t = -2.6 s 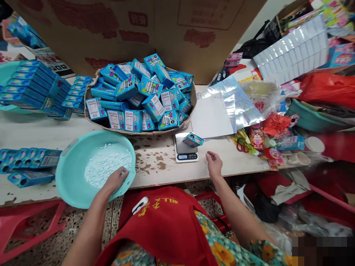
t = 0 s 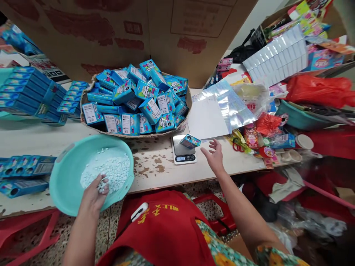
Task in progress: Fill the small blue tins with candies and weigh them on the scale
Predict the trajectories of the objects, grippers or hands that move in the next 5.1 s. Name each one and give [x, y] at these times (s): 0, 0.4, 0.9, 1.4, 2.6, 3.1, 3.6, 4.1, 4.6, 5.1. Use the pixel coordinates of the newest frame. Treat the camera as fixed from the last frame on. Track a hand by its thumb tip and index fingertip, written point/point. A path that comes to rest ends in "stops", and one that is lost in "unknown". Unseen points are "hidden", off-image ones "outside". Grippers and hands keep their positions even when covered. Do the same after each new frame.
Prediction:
small blue candy tin: [190, 141] [192, 141] [191, 141] [190, 141] [143, 156] [122, 161] [125, 163] [171, 147] [187, 142] [186, 145]
handful of white candies: [103, 185] [110, 182] [108, 183] [106, 184] [107, 165] [94, 169] hidden hidden hidden hidden
left hand: [104, 175]/[104, 176] [111, 172]/[111, 171] [107, 172]/[110, 173] [104, 173]/[105, 176] [93, 154]/[110, 154] [88, 161]/[88, 161] [99, 162]/[101, 162] [102, 178]/[99, 173] [103, 180]/[101, 183] [103, 180]/[106, 175]
right hand: [202, 148]/[214, 139] [192, 148]/[205, 136] [193, 150]/[205, 138] [193, 151]/[203, 139] [130, 169]/[133, 156] [107, 173]/[110, 163] [111, 174]/[114, 164] [165, 154]/[171, 146] [194, 148]/[200, 141] [206, 160]/[209, 158]

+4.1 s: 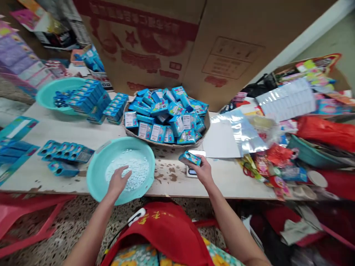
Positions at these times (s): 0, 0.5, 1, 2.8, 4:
small blue candy tin: [190, 158] [202, 157] [202, 160] [162, 166] [137, 170]
left hand: [132, 173]/[130, 168] [131, 175]/[129, 177] [129, 175]/[131, 172] [124, 178]/[128, 179] [123, 175]/[130, 170]
right hand: [189, 162]/[193, 157] [211, 163]/[216, 158] [220, 177]/[223, 176] [155, 174]/[157, 164] [134, 177]/[134, 168]

